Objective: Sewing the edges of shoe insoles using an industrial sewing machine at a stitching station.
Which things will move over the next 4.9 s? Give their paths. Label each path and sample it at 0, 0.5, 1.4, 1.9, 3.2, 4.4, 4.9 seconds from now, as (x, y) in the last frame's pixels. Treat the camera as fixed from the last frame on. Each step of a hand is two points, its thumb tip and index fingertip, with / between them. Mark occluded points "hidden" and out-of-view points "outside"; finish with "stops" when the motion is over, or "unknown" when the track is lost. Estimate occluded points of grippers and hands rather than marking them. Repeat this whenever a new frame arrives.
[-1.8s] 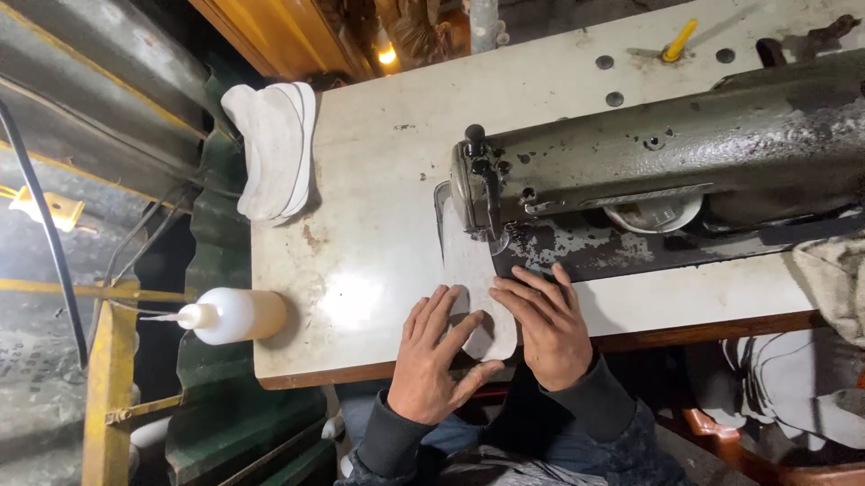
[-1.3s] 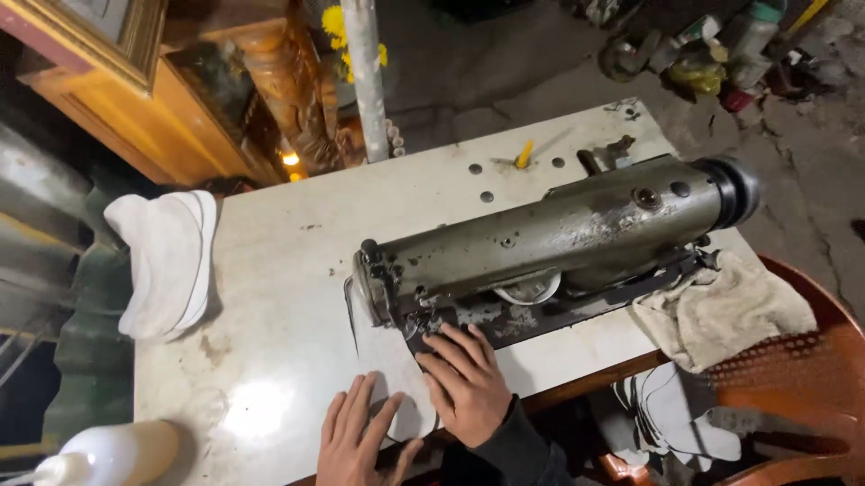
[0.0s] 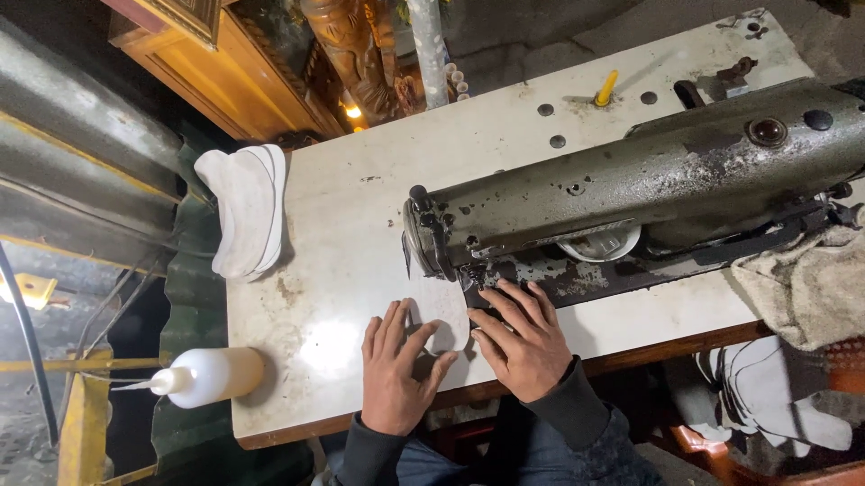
white shoe insole: (434, 277) (433, 268) (431, 239) (424, 233) (385, 264) (406, 335) (425, 337)
left hand: (454, 355)/(437, 325) (446, 342)/(432, 312) (440, 315)/(425, 286) (442, 310)/(427, 272) (441, 323)/(430, 295) (456, 349)/(445, 309) (464, 362)/(433, 327)
right hand: (478, 332)/(471, 312) (475, 333)/(469, 311) (461, 326)/(462, 300) (457, 329)/(460, 300) (454, 333)/(460, 301) (464, 328)/(469, 298) (740, 381)/(752, 418)

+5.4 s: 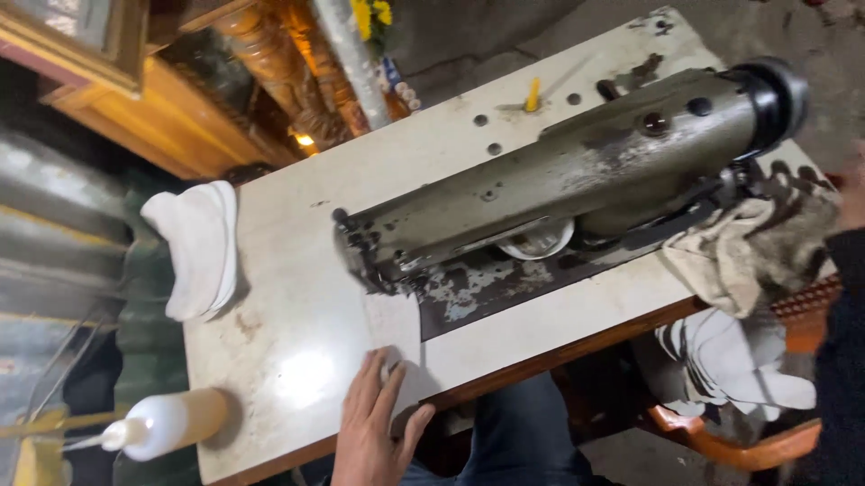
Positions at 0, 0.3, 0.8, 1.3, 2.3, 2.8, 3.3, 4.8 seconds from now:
white shoe insole: (396, 346) (398, 344) (399, 330) (397, 322) (404, 308) (398, 301) (394, 289) (368, 257)
left hand: (432, 409)/(403, 362) (434, 424)/(405, 367) (435, 409)/(408, 360) (430, 398)/(407, 354) (431, 385)/(407, 341) (429, 371)/(406, 332) (420, 350)/(398, 321) (374, 280)/(362, 240)
right hand: (802, 156)/(815, 141) (780, 153)/(800, 117) unknown

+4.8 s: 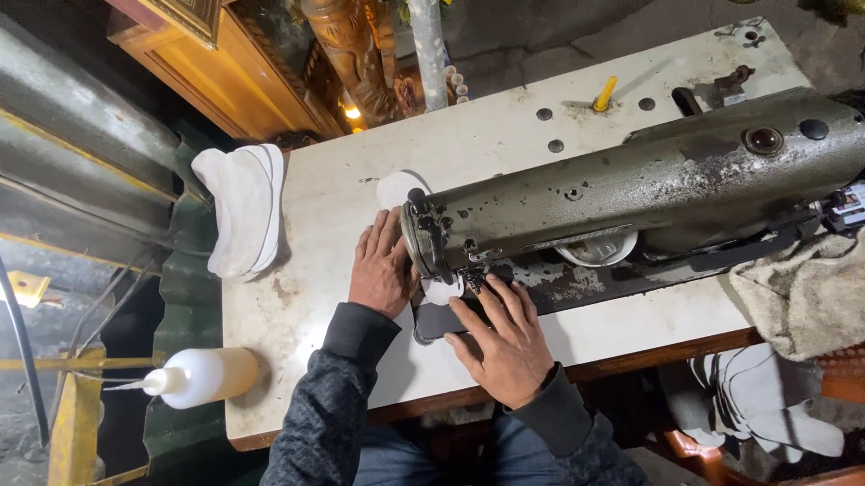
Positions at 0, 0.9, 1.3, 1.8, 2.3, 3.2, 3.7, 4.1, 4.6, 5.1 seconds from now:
white shoe insole: (416, 236) (375, 288) (416, 335) (455, 347) (451, 335) (440, 314) (440, 302) (437, 288) (435, 277) (435, 260)
left hand: (419, 261)/(413, 219) (393, 309)/(378, 284) (430, 386)/(419, 358) (491, 433)/(471, 387) (477, 420)/(459, 372) (452, 393)/(437, 350) (445, 381)/(435, 341) (444, 366)/(429, 333) (442, 352)/(433, 319) (435, 338)/(426, 307)
right hand: (449, 335)/(455, 301) (461, 338)/(465, 302) (473, 331)/(469, 303) (479, 329)/(469, 308) (468, 340)/(462, 316) (463, 342)/(463, 316) (463, 341)/(464, 317) (463, 345)/(461, 321) (466, 343)/(460, 317) (463, 340)/(468, 308)

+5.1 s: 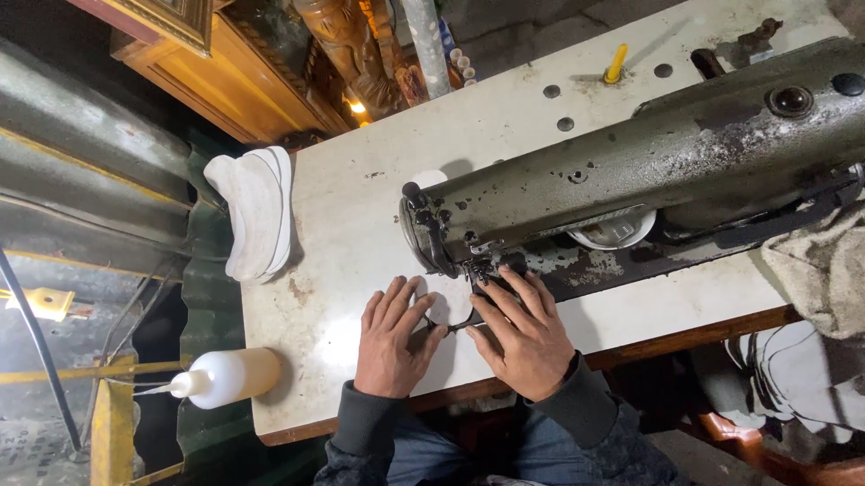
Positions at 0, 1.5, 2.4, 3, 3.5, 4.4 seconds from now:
white shoe insole: (438, 250) (408, 231) (385, 285) (399, 325) (423, 322) (434, 319)
left hand: (443, 328)/(432, 297) (442, 290)/(430, 265) (448, 308)/(434, 283) (450, 333)/(441, 298) (426, 398)/(414, 359) (434, 416)/(428, 389)

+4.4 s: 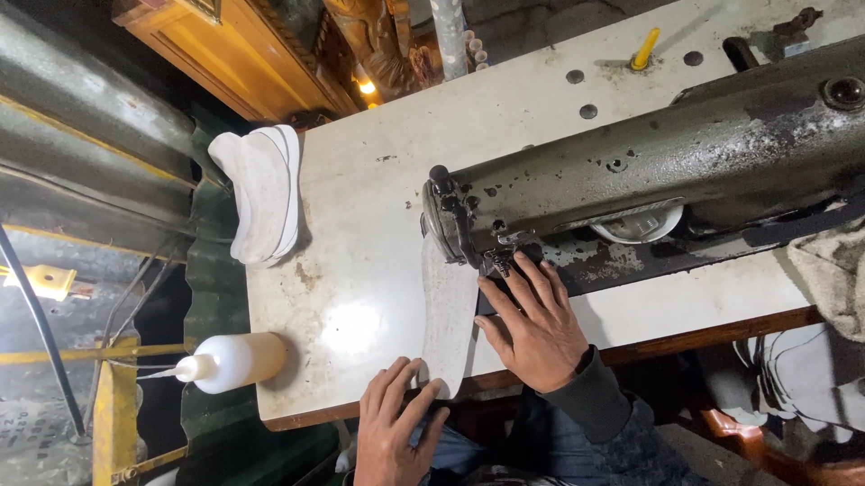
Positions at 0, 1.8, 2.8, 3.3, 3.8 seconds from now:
white shoe insole: (447, 311) (444, 274) (438, 257) (437, 243) (429, 228)
left hand: (446, 409)/(440, 381) outside (474, 328)/(456, 296) (471, 316)/(455, 281) (465, 301)/(449, 267)

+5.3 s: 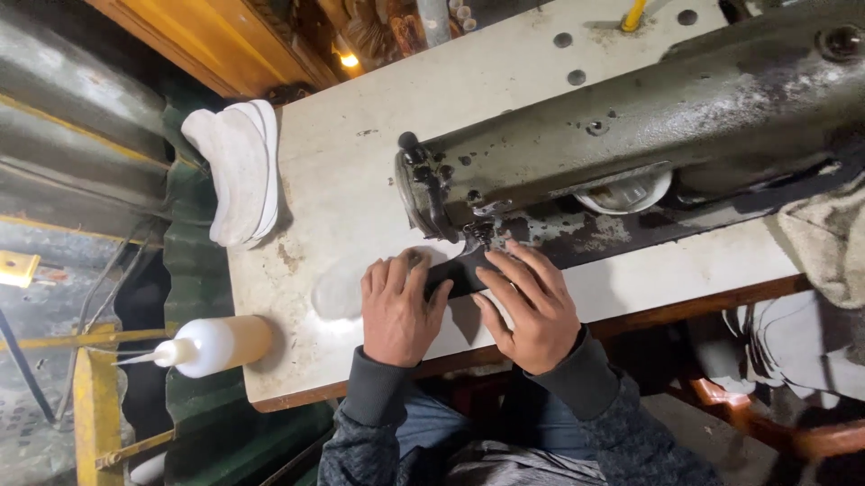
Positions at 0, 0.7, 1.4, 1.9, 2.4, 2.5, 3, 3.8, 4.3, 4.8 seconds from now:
white shoe insole: (383, 274) (442, 297) (467, 293) (454, 277) (444, 275) (441, 274) (429, 264) (431, 243) (429, 236) (423, 226)
white shoe insole: hidden (803, 339) (808, 330) (834, 347) (765, 366) (739, 373) (582, 306) (561, 295) (579, 304) (569, 306)
left hand: (449, 282)/(429, 261) (462, 318)/(450, 285) (490, 374)/(482, 332) (484, 365)/(465, 325) (479, 356)/(451, 321) (476, 353)/(448, 322) (460, 341)/(438, 298) (459, 321)/(449, 286) (456, 321)/(439, 282) (456, 306)/(433, 269)
right hand: (479, 296)/(477, 272) (769, 345)/(792, 331) (780, 341)/(783, 344) outside/(860, 372) unknown

